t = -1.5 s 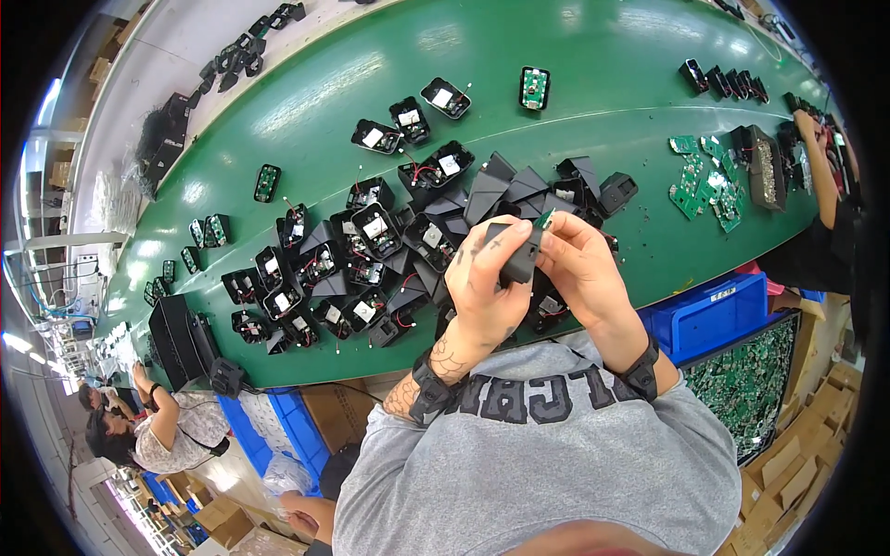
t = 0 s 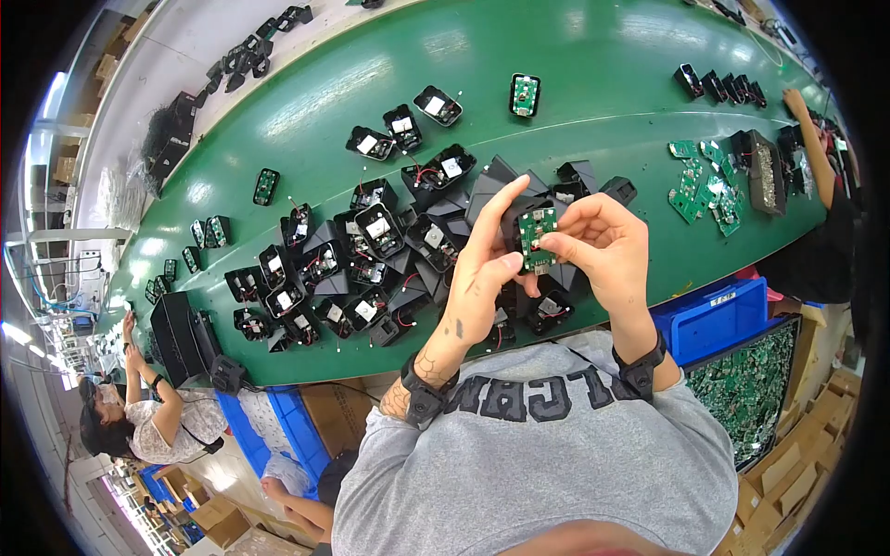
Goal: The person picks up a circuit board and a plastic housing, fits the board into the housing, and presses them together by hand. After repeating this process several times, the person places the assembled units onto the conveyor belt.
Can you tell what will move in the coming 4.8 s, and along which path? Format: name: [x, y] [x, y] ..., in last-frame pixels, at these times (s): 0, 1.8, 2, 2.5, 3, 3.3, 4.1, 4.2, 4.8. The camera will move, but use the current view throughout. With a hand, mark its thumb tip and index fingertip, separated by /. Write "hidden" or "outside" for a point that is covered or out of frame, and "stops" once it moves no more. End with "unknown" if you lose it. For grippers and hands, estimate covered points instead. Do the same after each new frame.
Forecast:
black plastic housing: [528, 236] [562, 98] stops
green circuit board: [537, 239] [562, 96] stops
black plastic housing: [370, 143] [313, 141] [366, 195] [518, 226] [529, 228] [535, 233] [546, 233] [541, 229] [524, 216]
green circuit board: hidden hidden [683, 205] [598, 244] [570, 290] [572, 273] [562, 239] [557, 229] [545, 220]
left hand: [523, 253]/[517, 182] [320, 142]/[321, 126] [361, 187]/[377, 160] [518, 245]/[505, 193] [532, 248]/[519, 198] [539, 253]/[527, 203] [563, 267]/[533, 201] [561, 260]/[523, 193] [537, 239]/[503, 191]
right hand: [547, 239]/[561, 226] [708, 138]/[709, 132] [679, 212]/[690, 201] [614, 261]/[605, 233] [589, 288]/[591, 272] [590, 273]/[588, 248] [572, 261]/[573, 247] [569, 250]/[570, 237] [549, 239]/[546, 241]

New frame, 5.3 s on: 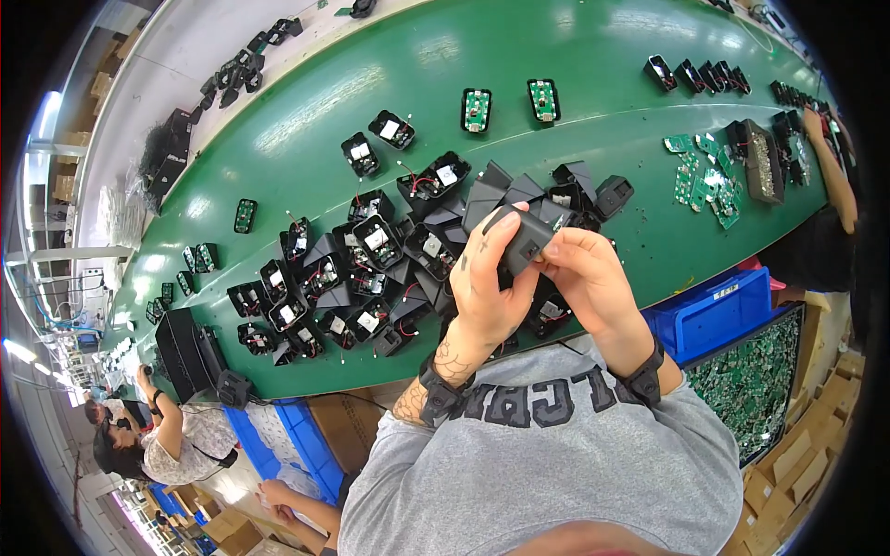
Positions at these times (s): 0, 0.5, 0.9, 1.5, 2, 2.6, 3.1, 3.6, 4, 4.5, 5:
black plastic housing: [520, 238] [515, 229] [534, 242] [540, 242] [537, 239] [581, 94] [557, 98] stops
green circuit board: [552, 236] [535, 233] [568, 237] [544, 244] [539, 241] [581, 93] [557, 97] stops
black plastic housing: [360, 154] [360, 154] [360, 154] [360, 154] [360, 154] [360, 154] [333, 170] [504, 259] [522, 264] [514, 277] [512, 280]
green circuit board: hidden hidden hidden hidden hidden hidden hidden [650, 187] [626, 186] [639, 197] [650, 196]
left hand: [532, 253]/[510, 215] [536, 253]/[503, 196] [542, 268]/[530, 199] [529, 256]/[519, 186] [541, 261]/[515, 193] [330, 140]/[316, 134] [333, 168]/[323, 152] [489, 258]/[498, 211] [518, 270]/[523, 227] [513, 278]/[517, 239] [513, 281]/[516, 245]
right hand: [552, 245]/[539, 249] [545, 238]/[544, 218] [578, 221]/[567, 214] [554, 243]/[571, 213] [543, 249]/[530, 202] [580, 88]/[580, 74] [682, 132]/[689, 139] [659, 186]/[662, 179] [640, 192]/[629, 175] [653, 193]/[640, 183] [661, 194]/[649, 186]

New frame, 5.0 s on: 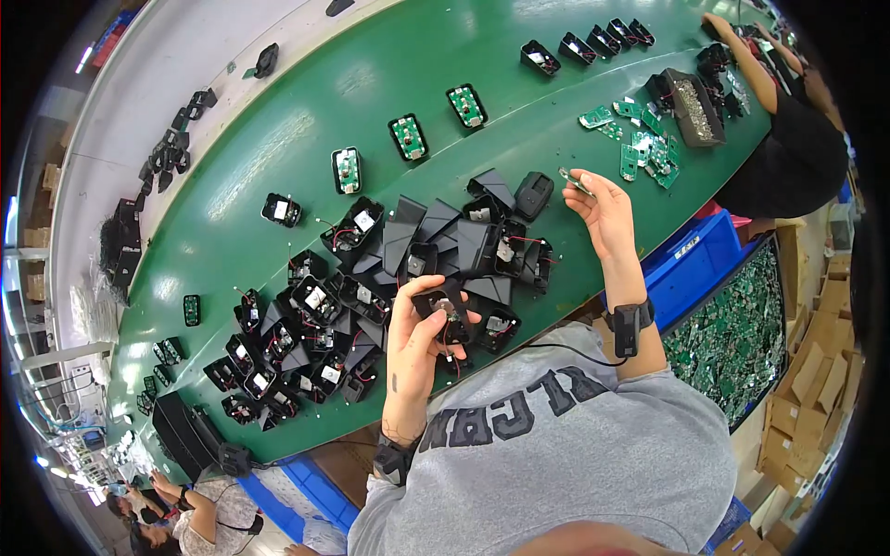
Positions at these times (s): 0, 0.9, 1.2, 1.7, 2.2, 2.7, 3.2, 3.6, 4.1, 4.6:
black plastic housing: [442, 313] [443, 314] [418, 298] [431, 291] [439, 291] [449, 293] [437, 290] [445, 293] [443, 292] [453, 292]
green circuit board: [576, 182] [578, 161] [574, 174] [491, 315] [482, 317] [492, 298] [519, 308] [489, 312] [491, 310] [482, 304]
left hand: [441, 314]/[438, 277] [440, 318]/[435, 273] [427, 310]/[405, 250] [441, 302]/[420, 238] [448, 302]/[429, 239] [455, 308]/[440, 243] [444, 301]/[426, 240] [451, 304]/[436, 243] [449, 304]/[434, 243] [457, 306]/[445, 246]
right hand: [586, 177]/[572, 172] [579, 173]/[595, 163] [582, 188]/[578, 166] [508, 296]/[501, 275] [499, 300]/[488, 282] [501, 278]/[492, 257] [524, 295]/[516, 277] [501, 292]/[493, 277] [499, 290]/[488, 278] [494, 282]/[487, 266]

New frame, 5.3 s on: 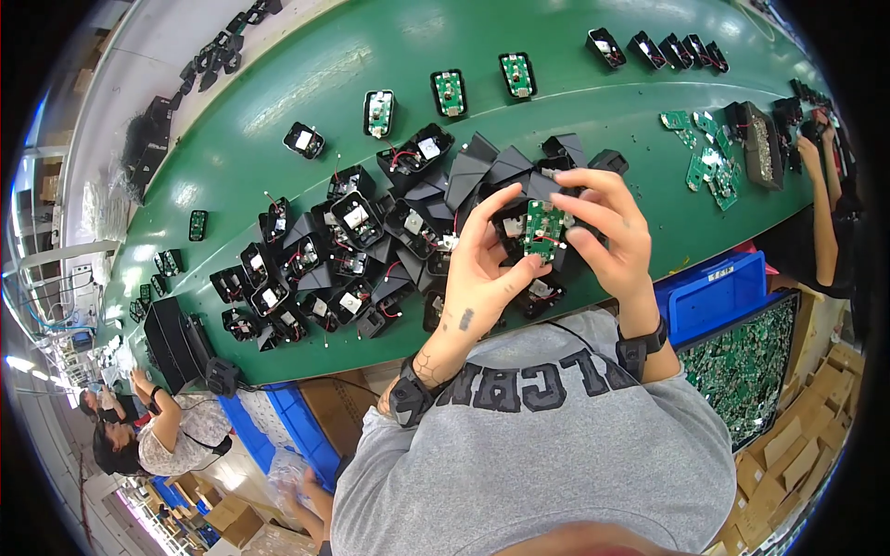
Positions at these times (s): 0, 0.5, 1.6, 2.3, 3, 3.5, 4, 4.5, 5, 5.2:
black plastic housing: [520, 232] [510, 214] [490, 233] [502, 241] [502, 258] [511, 276] [508, 221] [535, 227] [542, 221] [534, 216]
green circuit board: [542, 231] [532, 212] [537, 210] [540, 215] [544, 206] [546, 219] [556, 211] [545, 224] [543, 221] [534, 214]
left hand: [541, 260]/[515, 188] [534, 239]/[502, 178] [518, 226]/[483, 199] [524, 236]/[503, 213] [533, 244]/[508, 233] [542, 264]/[523, 259] [528, 243]/[516, 177] [524, 236]/[529, 162] [556, 256]/[527, 166] [547, 246]/[530, 166]
right hand: [562, 239]/[560, 201] [549, 230]/[557, 220] [529, 236]/[519, 233] [536, 232]/[527, 233] [552, 222]/[539, 219] [548, 240]/[541, 232] [563, 207]/[559, 205] [551, 219]/[559, 179] [543, 209]/[555, 196] [548, 217]/[549, 166]

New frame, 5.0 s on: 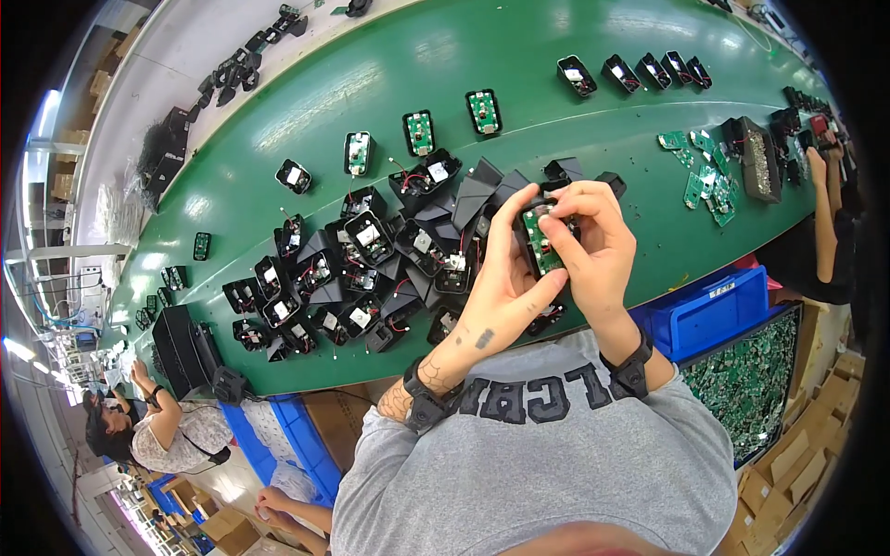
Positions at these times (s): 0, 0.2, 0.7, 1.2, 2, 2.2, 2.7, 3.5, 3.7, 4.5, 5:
black plastic housing: [542, 239] [535, 234] [519, 236] [538, 91] [531, 99] stops
green circuit board: [544, 239] [535, 233] [514, 240] [537, 90] [531, 97] stops
black plastic housing: [293, 177] [293, 177] [293, 177] [293, 177] [460, 230] [465, 242] [524, 217] [543, 230] [534, 231] [531, 236] [521, 228]
green circuit board: hidden hidden hidden hidden [666, 139] [632, 159] [578, 246] [559, 245] [548, 241] [533, 237] [531, 225]
left hand: [555, 269]/[528, 187] [547, 261]/[531, 187] [522, 250]/[510, 214] [278, 156]/[266, 162] [392, 233]/[395, 187] [442, 258]/[427, 212] [521, 244]/[499, 185] [547, 269]/[521, 192] [553, 270]/[520, 194] [547, 266]/[512, 198] [542, 247]/[501, 184]
right hand: [543, 227]/[553, 213] [547, 234]/[548, 187] [522, 245]/[511, 194] [535, 83]/[529, 67] [674, 146]/[676, 132] [650, 165]/[642, 152] [597, 234]/[587, 211] [569, 235]/[560, 209] [566, 242]/[564, 212] [625, 188]/[631, 172] [554, 240]/[559, 236]

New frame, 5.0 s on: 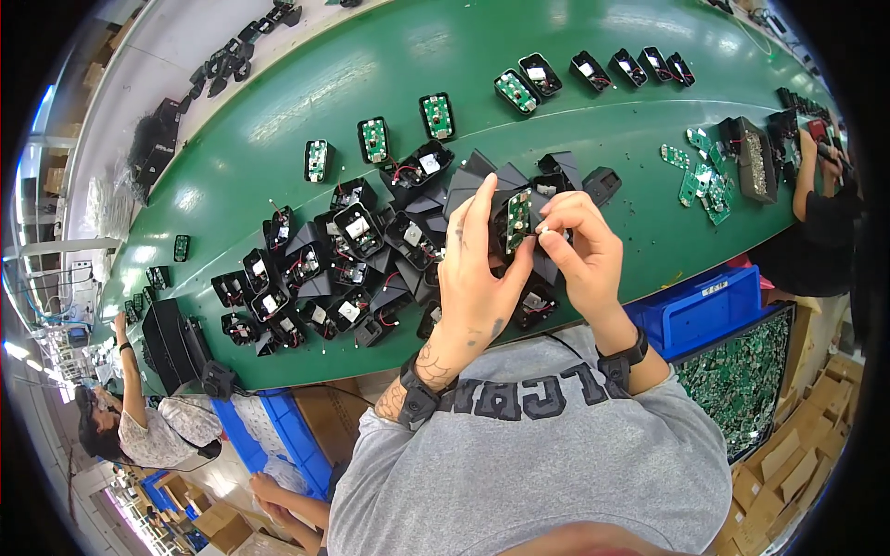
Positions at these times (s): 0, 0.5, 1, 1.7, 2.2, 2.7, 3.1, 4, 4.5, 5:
black plastic housing: [506, 225] [497, 216] [494, 213] [493, 222] [499, 241] [503, 217] [500, 216] [510, 225] [526, 217] [532, 214]
green circuit board: [519, 221] [517, 216] [526, 215] [521, 230] [522, 251] [515, 216] [509, 214] [550, 220] [540, 214] [534, 213]
left hand: [530, 244]/[488, 179] [516, 235]/[490, 180] [515, 236]/[505, 193] [502, 243]/[514, 202] [519, 253]/[523, 222] [530, 230]/[503, 173] [523, 240]/[492, 163] [534, 249]/[512, 177] [521, 208]/[510, 148] [547, 237]/[510, 159]
right hand: [543, 237]/[547, 233] [538, 230]/[531, 236] [535, 231]/[525, 240] [529, 240]/[519, 243] [522, 258]/[520, 227] [532, 231]/[536, 189] [535, 232]/[531, 204] [565, 204]/[558, 190] [553, 212]/[556, 185] [550, 203]/[553, 164]

